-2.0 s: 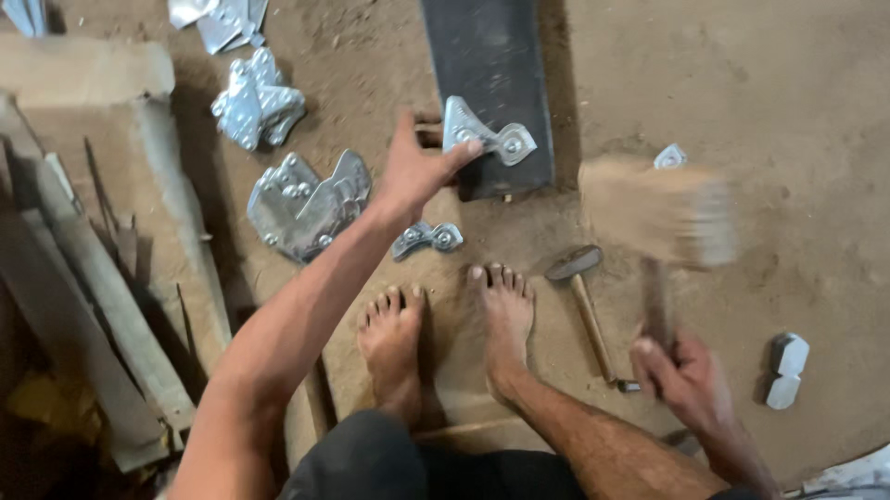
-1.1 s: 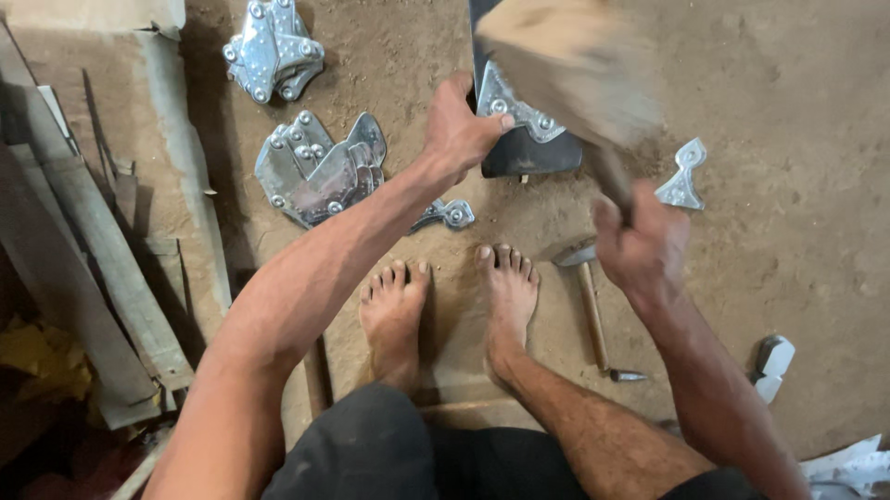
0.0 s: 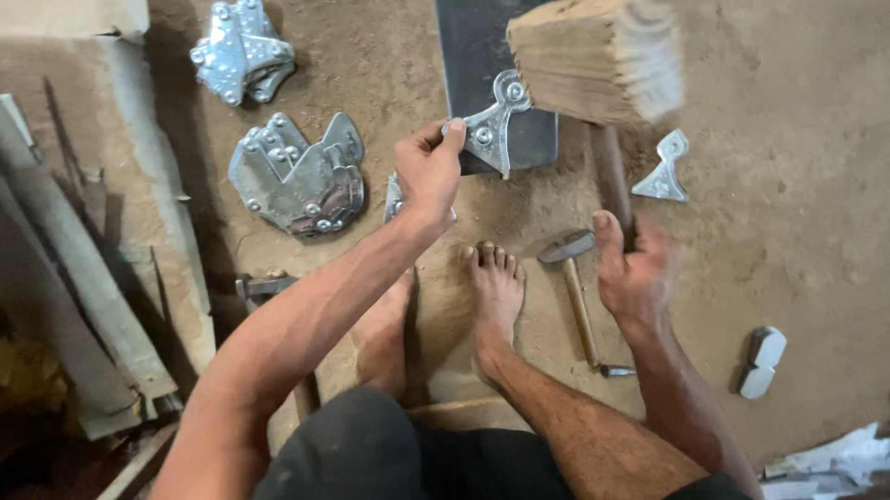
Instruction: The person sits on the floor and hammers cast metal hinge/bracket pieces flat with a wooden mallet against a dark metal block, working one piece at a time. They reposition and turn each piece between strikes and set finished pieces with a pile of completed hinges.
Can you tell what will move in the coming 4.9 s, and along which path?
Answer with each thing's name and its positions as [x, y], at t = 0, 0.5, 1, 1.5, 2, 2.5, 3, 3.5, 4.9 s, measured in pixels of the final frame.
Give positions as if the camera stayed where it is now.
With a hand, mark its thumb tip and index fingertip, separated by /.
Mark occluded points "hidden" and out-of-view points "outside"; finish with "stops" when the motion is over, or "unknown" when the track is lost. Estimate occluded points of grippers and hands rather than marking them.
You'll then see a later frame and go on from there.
wooden mallet: [598, 69] [597, 70] [555, 93] [590, 129] [608, 41] [645, 134] [546, 166] [566, 102] [507, 119]
shiny metal hinge piece: [494, 122] [494, 89] [493, 107] [493, 86] [495, 87] [444, 193] [450, 191] [455, 184] [466, 152]
left hand: [460, 125]/[468, 129] [481, 109]/[470, 93] [483, 110]/[471, 95] [485, 110]/[474, 93] [478, 111]/[458, 108] [437, 184]/[439, 155] [454, 176]/[466, 157] [453, 174]/[467, 145] [461, 128]/[472, 105]
right hand: [603, 221]/[615, 243] [602, 219]/[618, 231] [585, 221]/[608, 237] [587, 240]/[608, 256] [622, 179]/[642, 194] [634, 253]/[636, 275] [583, 254]/[608, 257] [600, 229]/[623, 241] [572, 228]/[600, 236]

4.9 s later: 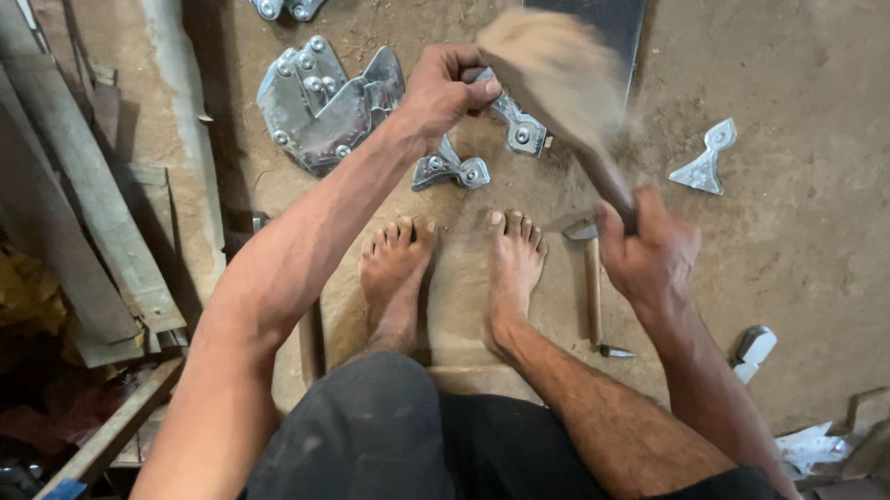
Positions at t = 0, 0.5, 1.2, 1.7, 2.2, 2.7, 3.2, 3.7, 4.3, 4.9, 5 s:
wooden mallet: [559, 81] [631, 57] [639, 114] [623, 157] [625, 122] [585, 149] [648, 128] [643, 107] [601, 122] [594, 136] [571, 114]
shiny metal hinge piece: [509, 111] [490, 71] [484, 72] [513, 67] [515, 87] [510, 99] [517, 103] [514, 159] [525, 147] [500, 151] [496, 153]
left hand: [508, 83]/[524, 60] [477, 74]/[474, 47] [487, 105]/[475, 96] [497, 90]/[482, 63] [499, 115]/[481, 92] [502, 131]/[485, 115] [516, 132]/[501, 126] [497, 130]/[494, 107] [498, 123]/[493, 111] [502, 121]/[496, 85] [501, 121]/[494, 78]
right hand: [607, 207]/[634, 219] [629, 195]/[644, 215] [621, 237]/[638, 240] [628, 253]/[649, 266] [623, 252]/[642, 257] [616, 261]/[638, 271] [631, 255]/[638, 275] [628, 243]/[625, 271] [608, 239]/[632, 255] [612, 237]/[634, 248] [612, 236]/[638, 250]

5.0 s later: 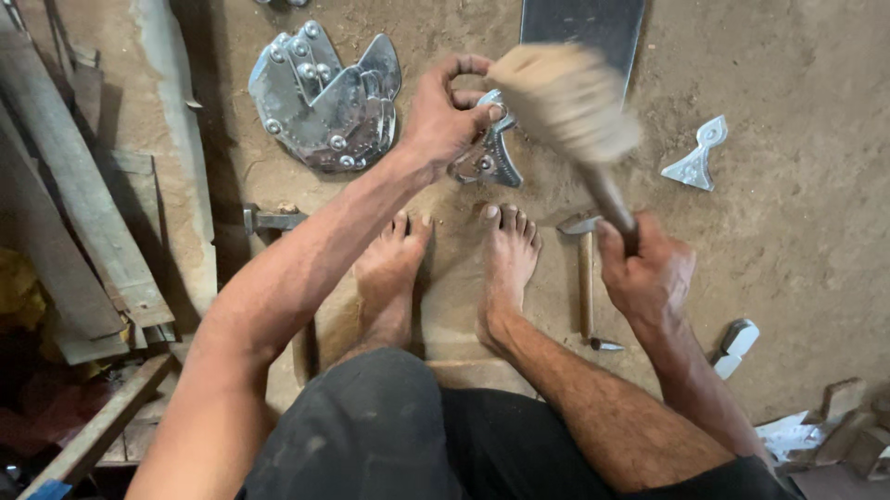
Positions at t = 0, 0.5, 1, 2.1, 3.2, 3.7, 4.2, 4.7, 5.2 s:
wooden mallet: [567, 108] [591, 117] [599, 52] [594, 3] [612, 116] [585, 149] [623, 167] [604, 145] [663, 123]
shiny metal hinge piece: [491, 146] [487, 127] [484, 130] [471, 73] [486, 83] [500, 90] [508, 99] [500, 97] [516, 45]
left hand: [497, 114]/[491, 70] [498, 109]/[504, 57] [498, 114]/[501, 61] [483, 104]/[479, 99] [498, 111]/[489, 108] [502, 129]/[494, 120] [502, 134]/[493, 126] [497, 132]/[490, 122] [525, 94]/[508, 81]
right hand: [606, 230]/[631, 244] [611, 220]/[635, 230] [626, 179]/[655, 187] [637, 127]/[680, 106] [606, 241]/[622, 243] [614, 248]/[633, 247] [625, 260]/[642, 264] [621, 262]/[637, 264] [635, 242]/[638, 262]

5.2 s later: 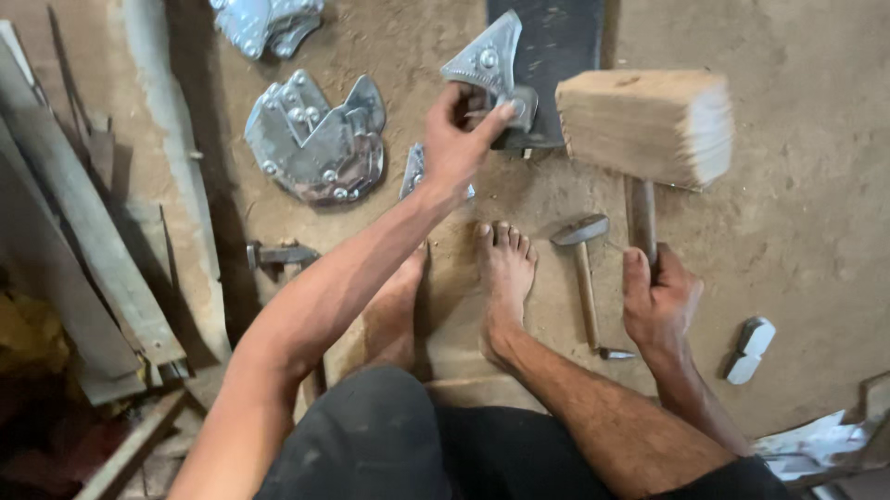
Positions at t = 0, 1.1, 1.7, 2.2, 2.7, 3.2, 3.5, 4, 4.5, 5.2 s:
wooden mallet: [642, 131] [592, 81] [613, 31] [615, 24] [660, 152] [689, 66] [661, 65] [661, 65] [671, 83] [587, 157]
shiny metal hinge piece: [494, 72] [510, 93] [529, 86] [534, 87] [534, 88] [529, 69] [514, 71] [507, 77] [502, 80] [424, 139]
left hand: [507, 116]/[490, 106] [508, 91]/[499, 80] [527, 89]/[513, 74] [530, 85]/[515, 63] [529, 81]/[501, 48] [525, 71]/[467, 43] [508, 73]/[462, 39] [501, 78]/[482, 49] [495, 81]/[484, 57] [427, 148]/[410, 133]
right hand: [629, 248]/[636, 268] [603, 221]/[637, 175] [607, 195]/[639, 145] [614, 197]/[646, 145] [638, 268]/[649, 235] [654, 195]/[664, 159] [628, 198]/[644, 162] [625, 204]/[642, 167] [624, 218]/[634, 188] [655, 174]/[691, 155]

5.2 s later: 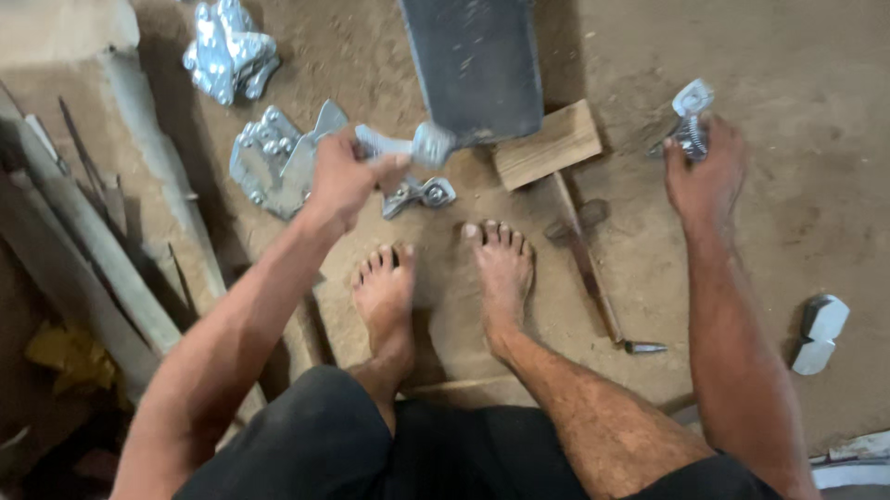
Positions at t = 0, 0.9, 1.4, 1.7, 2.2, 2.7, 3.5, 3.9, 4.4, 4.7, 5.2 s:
wooden mallet: [549, 147] [549, 147] [633, 159] [604, 81] [620, 67] [534, 30] outside [622, 40] [611, 47] [566, 39] [559, 47]
shiny metal hinge piece: [403, 149] [401, 197] stops
shiny metal hinge piece: [691, 125] [483, 136] [488, 78] [484, 63] [488, 69] [489, 65] [493, 61] [504, 64] [499, 79] stops
left hand: [410, 157]/[395, 144] [469, 159]/[467, 151] [478, 95]/[462, 78] [482, 83]/[475, 75] [479, 94]/[466, 62] [485, 81]/[475, 61] [483, 80]/[464, 57] [480, 42]/outside [475, 93]/[456, 103] [472, 103]/[468, 112] [486, 105]/[476, 92]
right hand: [671, 145]/[709, 118] [561, 225]/[584, 193] [649, 276]/[660, 276] [661, 228]/[673, 234] [642, 216]/[646, 239] [605, 165]/[623, 175] [577, 125]/[600, 138] [624, 155]/[628, 172] [617, 185]/[627, 213] [595, 191]/[616, 215] [588, 205]/[612, 217]

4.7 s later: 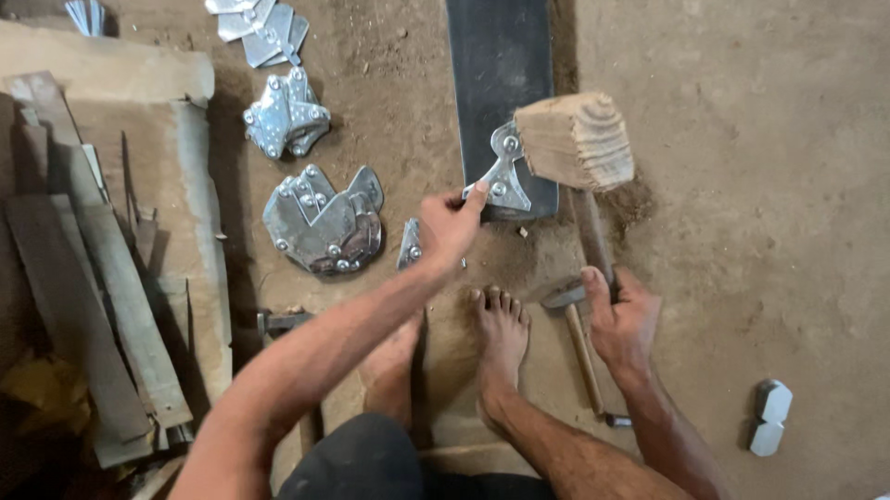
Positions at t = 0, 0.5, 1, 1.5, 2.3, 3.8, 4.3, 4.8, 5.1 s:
wooden mallet: [574, 146] [573, 151] [610, 194] [614, 206] [554, 221] [539, 181] [567, 158] [570, 179] [584, 169]
shiny metal hinge piece: [502, 172] [505, 170] [505, 166] [454, 248] [465, 238] [477, 204] [448, 174] [455, 168] [459, 161]
left hand: [485, 184]/[477, 190] [494, 187]/[486, 175] [490, 188]/[480, 185] [446, 237]/[448, 222] [465, 228]/[479, 208] [470, 189]/[478, 172] [455, 200]/[442, 189] [460, 192]/[444, 183] [458, 184]/[444, 166]
right hand: [589, 270]/[604, 293] [585, 281]/[604, 294] [605, 314]/[609, 331] [615, 319]/[616, 342] [592, 312]/[613, 317] [578, 284]/[597, 294] [596, 284]/[606, 306] [591, 299]/[607, 309] [605, 292]/[624, 309]

